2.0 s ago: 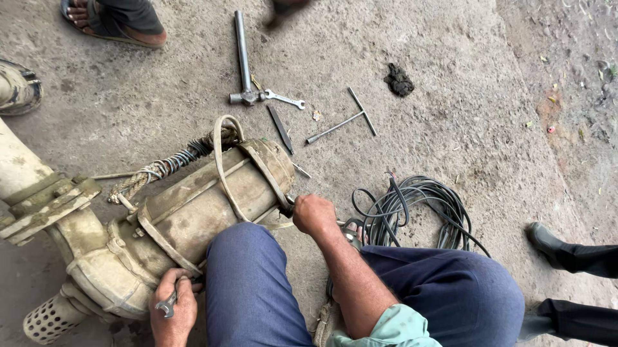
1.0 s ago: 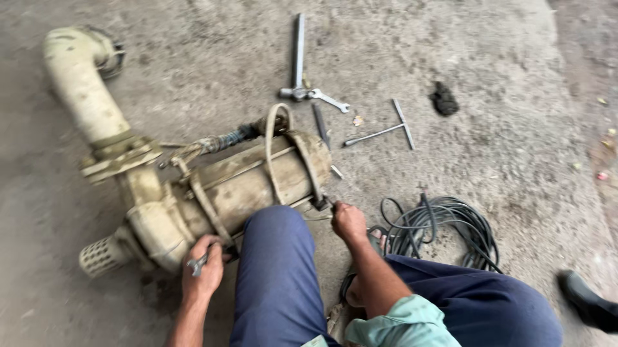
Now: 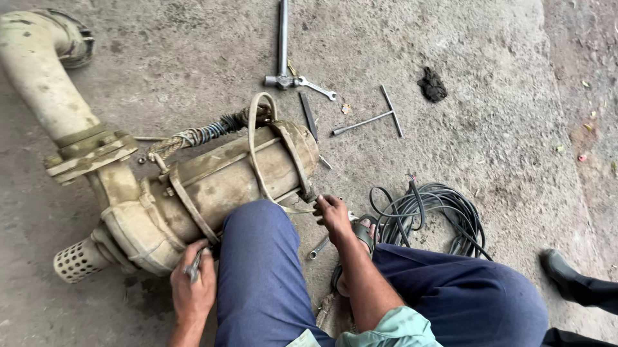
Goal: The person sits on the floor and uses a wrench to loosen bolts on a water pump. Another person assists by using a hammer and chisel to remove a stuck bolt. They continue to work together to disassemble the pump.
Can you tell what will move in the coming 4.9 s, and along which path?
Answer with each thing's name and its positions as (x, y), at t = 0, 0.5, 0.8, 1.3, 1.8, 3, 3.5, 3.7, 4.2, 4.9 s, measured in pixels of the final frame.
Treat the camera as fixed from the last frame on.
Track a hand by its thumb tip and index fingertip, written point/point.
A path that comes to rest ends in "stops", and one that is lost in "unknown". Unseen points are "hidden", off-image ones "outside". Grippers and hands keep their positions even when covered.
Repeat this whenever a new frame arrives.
double open-ended steel wrench: (194, 267) (194, 267) (188, 254) (197, 276) (201, 276) (197, 276) (195, 277) (197, 278) (194, 277) (192, 270)
left hand: (207, 251)/(204, 243) (205, 250)/(199, 242) (204, 241)/(197, 236) (205, 262)/(202, 252) (209, 264)/(206, 253) (204, 266)/(203, 253) (205, 266)/(204, 254) (204, 266)/(203, 254) (202, 265)/(203, 254) (202, 256)/(201, 249)
right hand: (318, 194)/(314, 200) (309, 174)/(307, 183) (309, 175)/(306, 181) (309, 176)/(307, 182) (308, 179)/(305, 181) (309, 180)/(310, 183) (307, 178)/(307, 187) (306, 175)/(304, 184) (306, 177)/(303, 185) (308, 176)/(308, 187)

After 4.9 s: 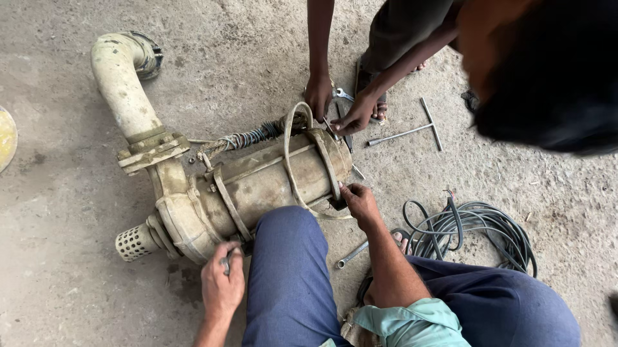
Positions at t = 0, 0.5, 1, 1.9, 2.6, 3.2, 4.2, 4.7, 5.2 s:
double open-ended steel wrench: (226, 264) (216, 255) (223, 263) (221, 262) (226, 269) (223, 268) (217, 261) stops
left hand: (235, 251)/(236, 245) (225, 240)/(231, 239) (233, 248)/(236, 246) (232, 245)/(234, 243) (235, 251)/(237, 248) (232, 251)/(236, 248) (228, 243)/(234, 242) stops

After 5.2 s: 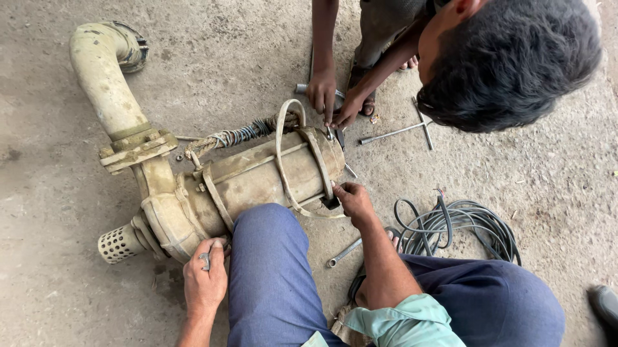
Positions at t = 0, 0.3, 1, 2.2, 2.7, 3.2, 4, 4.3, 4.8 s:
double open-ended steel wrench: (206, 261) (205, 261) (205, 260) (222, 285) (223, 253) (220, 254) (218, 254) (217, 254) (213, 260)
left hand: (216, 243)/(222, 242) (215, 243)/(222, 241) (216, 243)/(223, 241) (224, 262)/(229, 254) (237, 238)/(237, 248) (236, 237)/(237, 245) (233, 237)/(235, 245) (232, 236)/(233, 245) (228, 245)/(231, 255)

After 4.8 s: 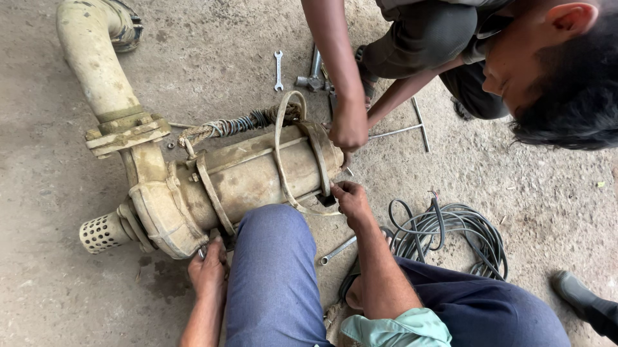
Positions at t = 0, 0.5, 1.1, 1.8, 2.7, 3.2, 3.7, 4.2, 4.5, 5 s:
double open-ended steel wrench: (202, 254) (155, 294) (196, 319) (285, 282) (288, 278) (294, 268) (332, 241) (284, 236) (300, 245) (314, 232)
steel combination wrench with ring end: (341, 249) (341, 249) (341, 249) (341, 249) (341, 249) (341, 249) (359, 234) (352, 239) (346, 223) (331, 229)
long thin steel tie bolt: (308, 196) (316, 191) (350, 179) (365, 179) (415, 159) (395, 171) stops
left hand: (218, 238)/(221, 249) (178, 272)/(173, 266) (184, 313)/(187, 286) (306, 261)/(310, 259) (310, 258)/(312, 255) (315, 246)/(316, 242) (354, 226)/(350, 206) (282, 207)/(297, 204) (310, 217)/(322, 219) (323, 217)/(334, 218)
right hand: (329, 186)/(329, 193) (365, 173)/(360, 171) (404, 157)/(398, 158) (406, 162)/(406, 159) (430, 155)/(419, 157) (371, 189)/(373, 192) (334, 235)/(349, 243) (344, 234)/(362, 239) (339, 220)/(344, 208) (327, 251)/(333, 241)

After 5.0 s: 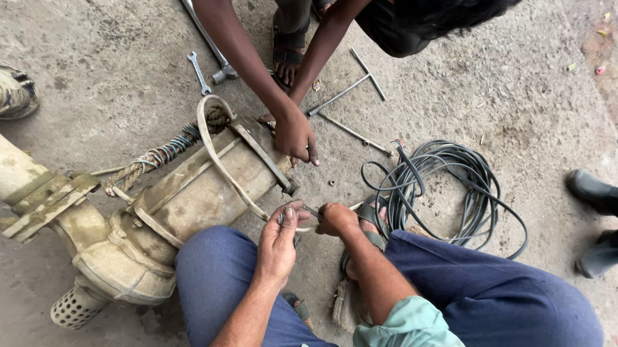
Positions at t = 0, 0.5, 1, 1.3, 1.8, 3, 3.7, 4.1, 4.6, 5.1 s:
double open-ended steel wrench: (288, 227) (314, 220) (336, 204) (339, 197) (338, 168) stops
steel combination wrench with ring end: (313, 212) (327, 219) (344, 183) (338, 162) (331, 150) stops
left hand: (289, 211)/(304, 205) (307, 200)/(319, 195) (327, 181)/(333, 182) (330, 174)/(332, 169) (268, 158)/(259, 146) (244, 135)/(237, 125) (285, 132)/(269, 125) (276, 132)/(267, 131) (257, 146)/(251, 139) (257, 147)/(250, 137)
right hand: (320, 233)/(323, 221) (319, 240)/(323, 215) (349, 193)/(352, 181) (343, 180)/(343, 166) (317, 174)/(313, 158) (318, 116)/(318, 118) (222, 91)/(217, 79) (239, 111)/(219, 93) (260, 126)/(250, 117) (253, 125)/(246, 118)

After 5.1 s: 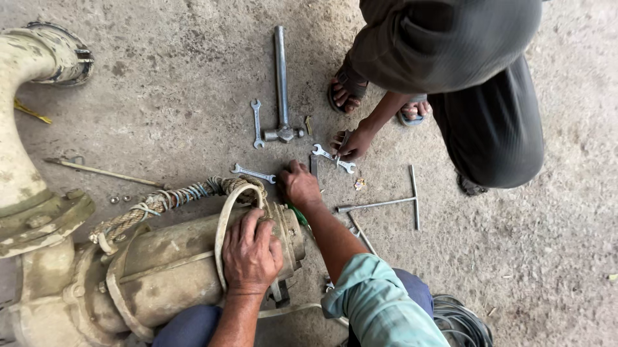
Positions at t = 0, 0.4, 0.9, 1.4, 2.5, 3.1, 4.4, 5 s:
small open-ended steel wrench: (254, 173) (254, 173) (293, 181) (307, 183) (299, 220) (298, 216) (293, 247) (297, 222)
left hand: (271, 236)/(269, 222) (272, 235)/(271, 222) (273, 233)/(272, 220) (273, 229)/(272, 216) (277, 224)/(275, 212) stops
right hand: (281, 182)/(278, 171) (270, 180)/(264, 166) (307, 180)/(308, 177) (303, 190)/(303, 190) (299, 190)/(299, 201) (304, 195)/(302, 205) (328, 206)/(320, 230) (317, 144)/(307, 176)

